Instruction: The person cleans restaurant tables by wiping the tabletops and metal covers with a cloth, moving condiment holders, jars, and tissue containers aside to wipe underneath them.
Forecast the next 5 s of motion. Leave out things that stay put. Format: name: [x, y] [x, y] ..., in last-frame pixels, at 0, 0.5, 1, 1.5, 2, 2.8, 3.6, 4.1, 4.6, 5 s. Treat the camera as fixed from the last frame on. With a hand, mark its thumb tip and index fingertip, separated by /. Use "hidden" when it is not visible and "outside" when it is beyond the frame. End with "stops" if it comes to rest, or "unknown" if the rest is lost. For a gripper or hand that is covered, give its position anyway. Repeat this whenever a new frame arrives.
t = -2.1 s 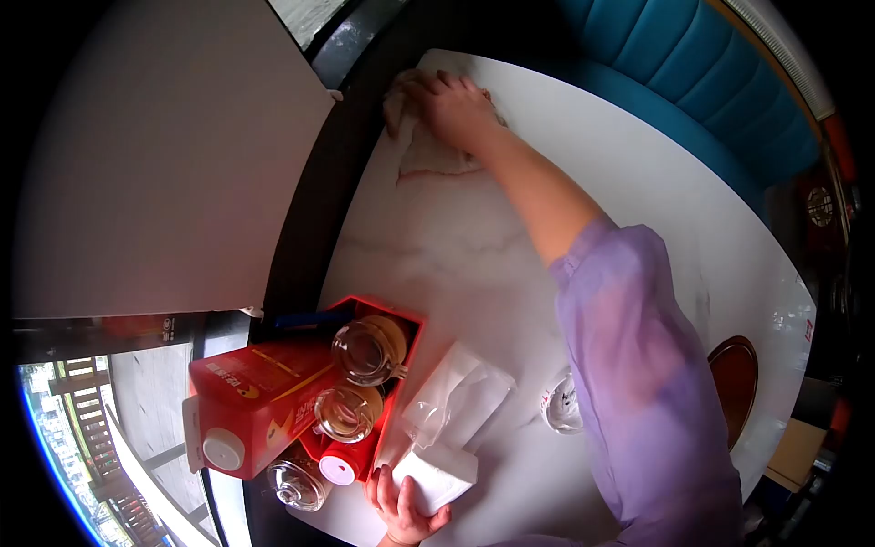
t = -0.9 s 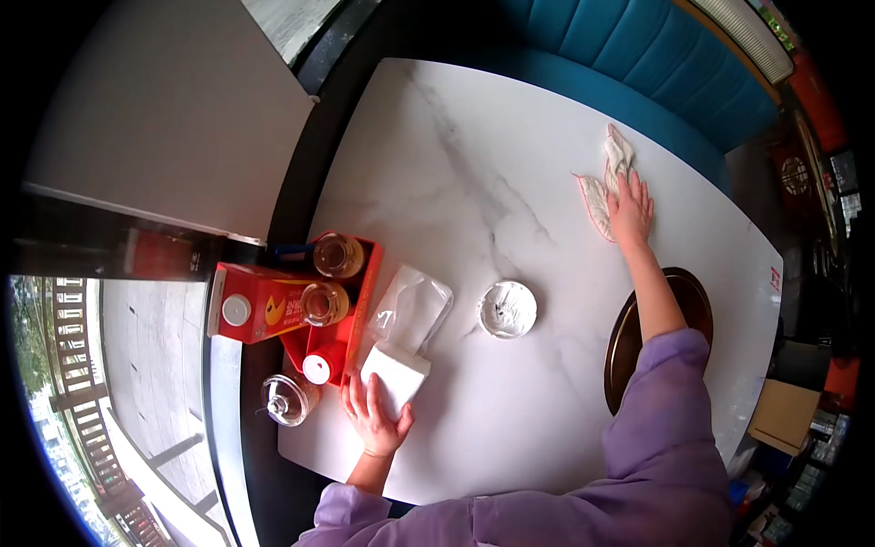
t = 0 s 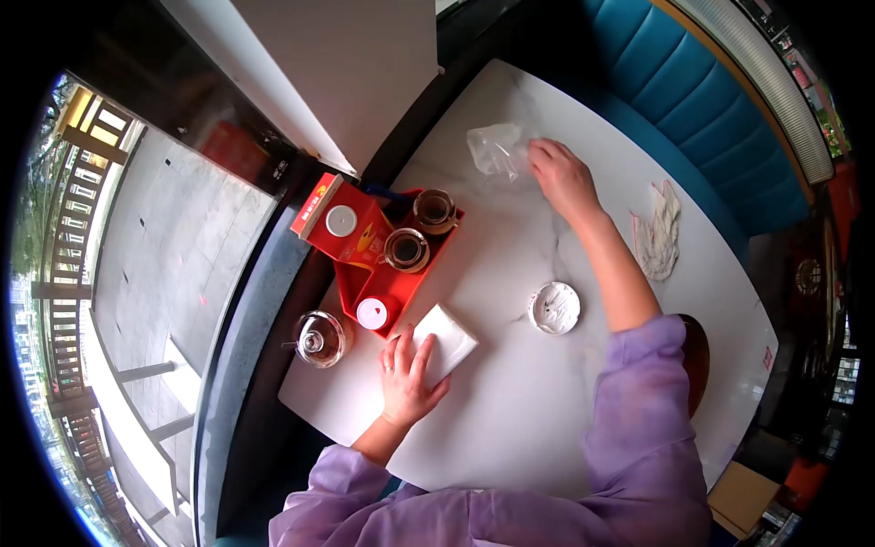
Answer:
beige cleaning cloth with pink trim: [658, 232] [658, 232] [658, 232] [658, 232] [658, 232] [695, 263] [514, 452] [665, 445] [687, 428] [704, 402]
clear plastic container: [498, 150] [459, 128] stops
white tissue box: [442, 343] [553, 164] [506, 141] stops
round white ashtray: [554, 308] [554, 308] [545, 293] [474, 197] stops
left hand: [444, 379]/[430, 337] [560, 207]/[550, 154] [543, 304]/[547, 282] [386, 394]/[390, 392] [339, 372]/[318, 355] [433, 404]/[407, 400] [436, 396]/[403, 389] [440, 398]/[407, 393] [496, 431]/[484, 423] [607, 453]/[625, 427]
right hand: [536, 162]/[531, 153] [618, 233]/[628, 208] [534, 315]/[549, 265] [474, 224]/[474, 174] [516, 201]/[530, 175] [675, 244]/[688, 238] [509, 476]/[512, 462] [648, 458]/[662, 449] [675, 428]/[688, 420] [698, 397]/[709, 389]

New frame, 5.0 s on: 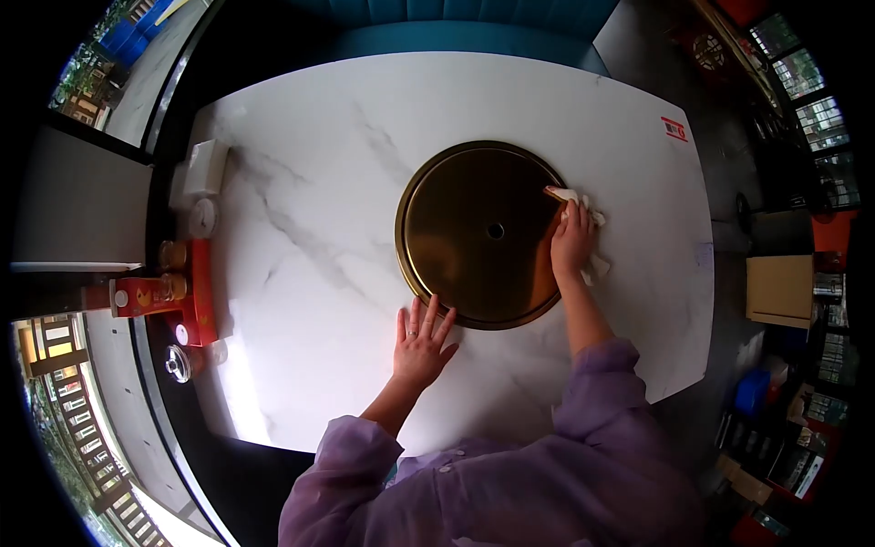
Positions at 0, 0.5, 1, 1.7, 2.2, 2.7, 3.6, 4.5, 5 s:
beige cleaning cloth with pink trim: [584, 219] [443, 266] [429, 181] [550, 365] [483, 412] [602, 341] [639, 262] [697, 217] [709, 302]
left hand: [457, 346]/[452, 308] [451, 344]/[450, 311] [453, 343]/[451, 310] [397, 453]/[398, 451] [441, 437]/[436, 440] [493, 470]/[492, 471] [580, 409]/[576, 412] [678, 388]/[671, 395] [720, 374]/[717, 376]
right hand: [564, 218]/[571, 200] [442, 289]/[429, 276] [409, 205]/[396, 188] [543, 392]/[535, 381] [480, 434]/[469, 425] [571, 366]/[571, 346] [615, 289]/[609, 272] [678, 231]/[679, 212] [709, 309]/[705, 314]

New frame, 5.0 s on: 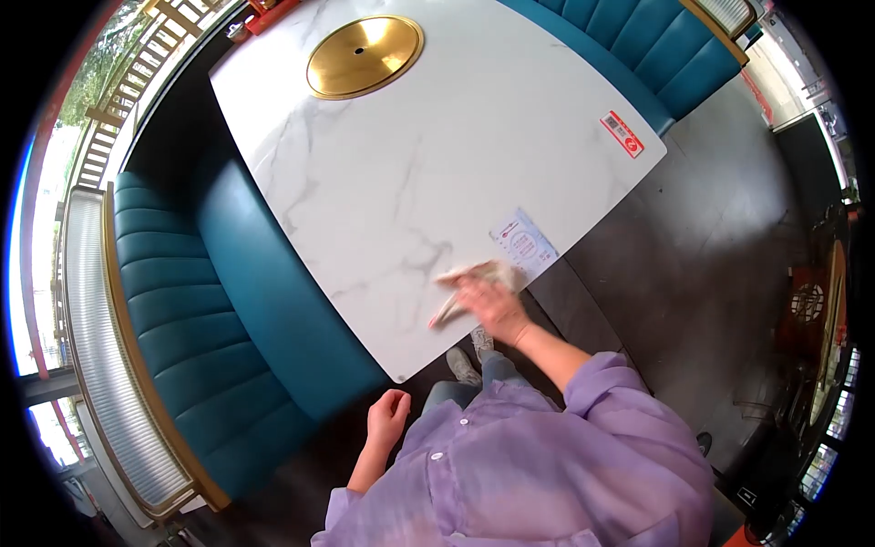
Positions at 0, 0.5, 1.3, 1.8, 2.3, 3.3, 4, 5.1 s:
beige cleaning cloth with pink trim: [477, 286] [493, 261] [635, 106] [568, 79] [541, 40] [599, 153] [433, 61] outside
left hand: [407, 396]/[406, 399] [478, 373]/[474, 373] [599, 259]/[594, 259] [606, 224]/[605, 226] [660, 179]/[658, 180] [643, 167]/[645, 196] [622, 165]/[642, 208] [623, 162]/[637, 202]
right hand: [477, 306]/[461, 294] [489, 299]/[470, 284] [639, 97]/[627, 90] [570, 72]/[557, 62] [548, 43]/[536, 34] [604, 144]/[605, 154] [448, 66]/[435, 65] outside

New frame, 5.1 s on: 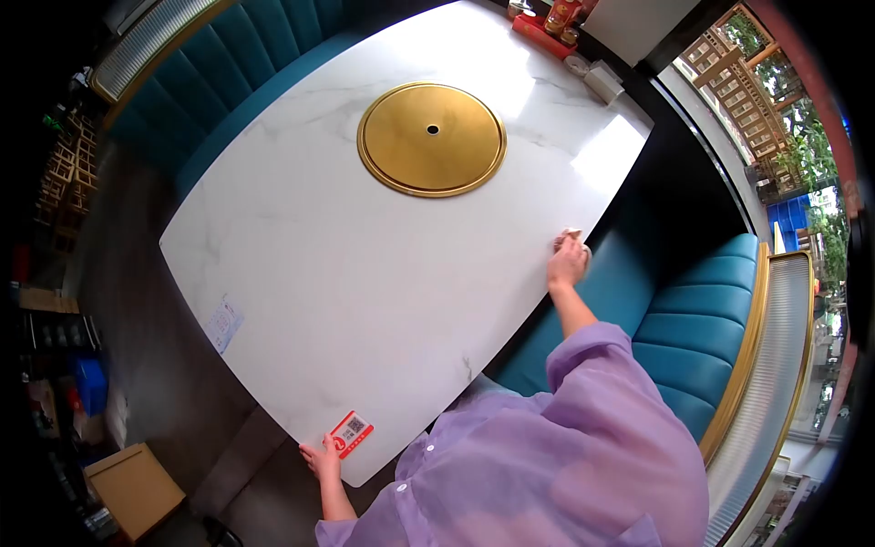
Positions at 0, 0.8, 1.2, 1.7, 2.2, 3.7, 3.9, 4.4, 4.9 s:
beige cleaning cloth with pink trim: [570, 242] [496, 130] [578, 132] [619, 113] [649, 119] [548, 224] [443, 313] [341, 442] [294, 538]
left hand: [329, 433]/[296, 443] [505, 272]/[469, 262] [503, 270]/[466, 263] [504, 259]/[467, 257] [542, 226]/[509, 220] [351, 446]/[333, 460] [346, 452]/[337, 458] [350, 498]/[357, 496] outside
right hand: [559, 246]/[561, 237] [511, 149]/[506, 138] [575, 147]/[572, 137] [623, 128]/[620, 115] [645, 125]/[649, 118] [537, 244]/[541, 221] [447, 347]/[438, 320] [374, 464]/[347, 466] [286, 535]/[289, 532]

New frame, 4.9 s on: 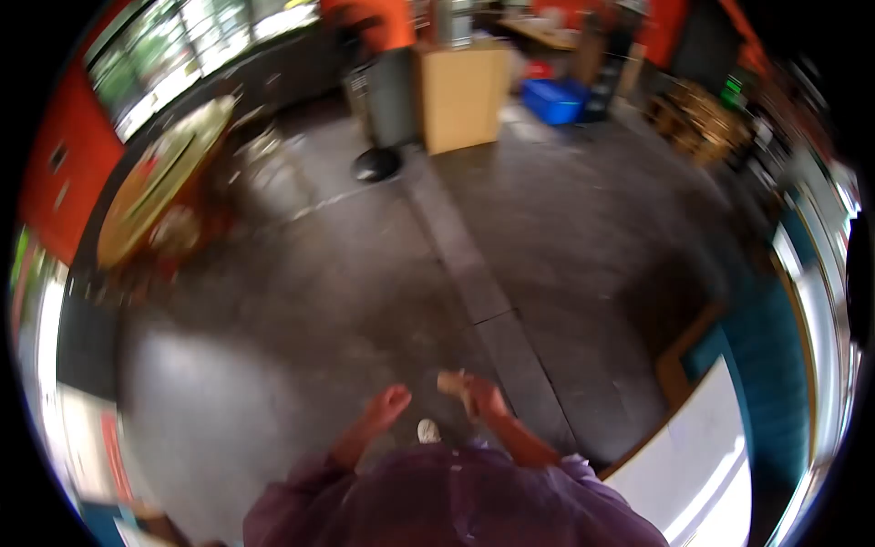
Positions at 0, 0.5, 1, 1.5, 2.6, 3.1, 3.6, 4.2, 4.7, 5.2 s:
beige cleaning cloth with pink trim: [455, 386] [248, 355] [200, 424] [142, 457] outside outside [129, 536] outside [130, 543] outside
left hand: [408, 398]/[403, 391] [238, 368]/[245, 360] [236, 447]/[245, 467] [143, 461]/[149, 467] outside outside outside outside outside [168, 523]/[176, 526]
right hand: [469, 383]/[461, 381] [235, 332]/[231, 349] [167, 400]/[167, 405] [135, 452]/[137, 453] unknown

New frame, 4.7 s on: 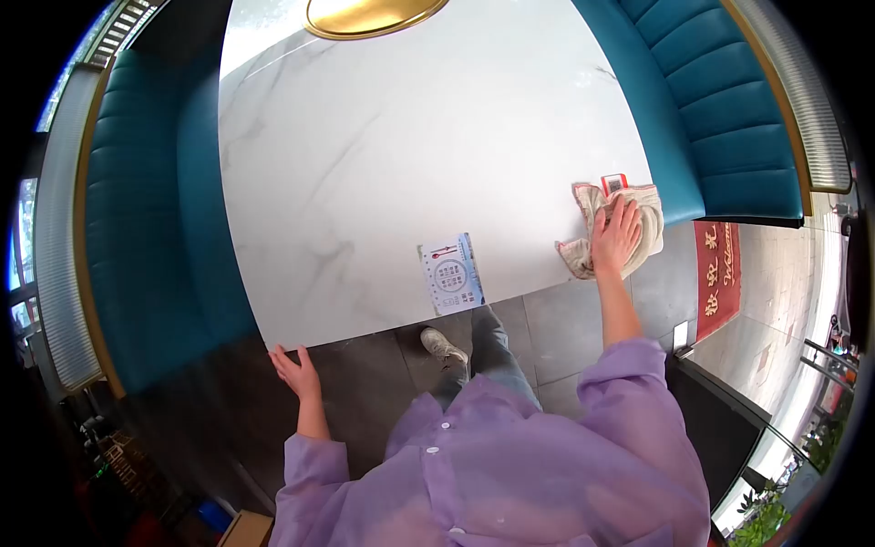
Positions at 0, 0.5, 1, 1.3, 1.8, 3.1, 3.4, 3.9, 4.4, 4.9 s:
beige cleaning cloth with pink trim: [615, 230] [365, 283] [332, 245] [361, 275] [274, 196] [246, 120] [245, 215] [283, 317] [564, 248] [601, 185]
left hand: [300, 347]/[276, 345] [302, 408]/[284, 407] [331, 434]/[318, 434] [329, 417]/[316, 415] [373, 420]/[365, 419] [299, 325]/[260, 341] [294, 323]/[257, 338] [378, 414]/[359, 409] [412, 415]/[406, 406] [524, 304]/[511, 304]
right hand: [600, 212]/[623, 197] [349, 313]/[338, 284] [300, 279]/[300, 244] [358, 275]/[354, 241] [257, 235]/[249, 210] [224, 156]/[221, 134] [233, 267]/[234, 256] [294, 348]/[274, 342] [558, 285]/[563, 253] [587, 181]/[587, 153]

